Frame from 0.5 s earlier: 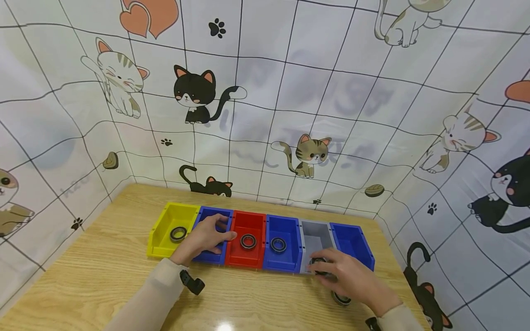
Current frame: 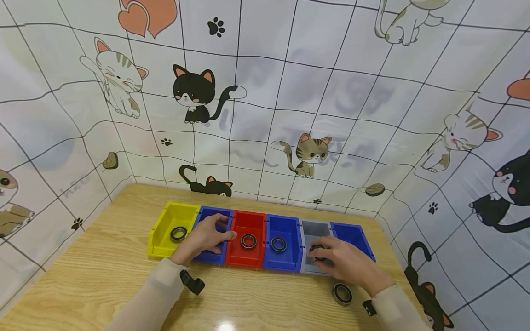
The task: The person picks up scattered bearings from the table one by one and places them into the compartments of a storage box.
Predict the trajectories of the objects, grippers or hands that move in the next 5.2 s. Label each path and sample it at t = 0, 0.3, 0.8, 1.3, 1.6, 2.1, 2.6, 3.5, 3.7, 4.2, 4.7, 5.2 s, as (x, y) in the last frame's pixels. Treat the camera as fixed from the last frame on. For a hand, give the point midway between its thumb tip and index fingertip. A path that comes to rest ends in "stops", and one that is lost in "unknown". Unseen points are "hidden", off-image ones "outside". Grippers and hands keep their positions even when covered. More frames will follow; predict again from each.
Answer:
black ring bearing: (320, 255) (318, 251) (315, 249) stops
right hand: (315, 261) (315, 258) (313, 256) (312, 257) (311, 256) (311, 255) (313, 256) (324, 271) (323, 276) (332, 296) (333, 302) (334, 305)

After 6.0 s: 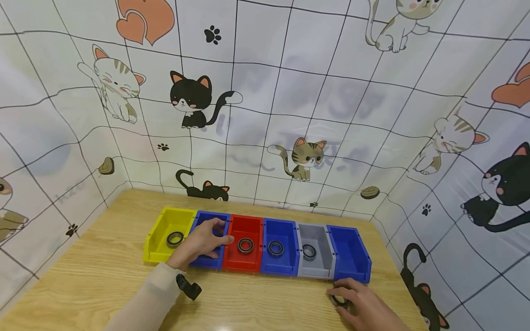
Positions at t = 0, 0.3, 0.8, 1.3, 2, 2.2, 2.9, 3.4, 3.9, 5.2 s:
black ring bearing: (340, 298) (340, 298) (340, 298) (340, 298) (342, 294) (343, 293) (352, 281) (354, 268) (352, 257) (346, 257)
right hand: (333, 305) (333, 305) (333, 305) (334, 306) (334, 302) (336, 300) (346, 288) (349, 273) (348, 261) (341, 259)

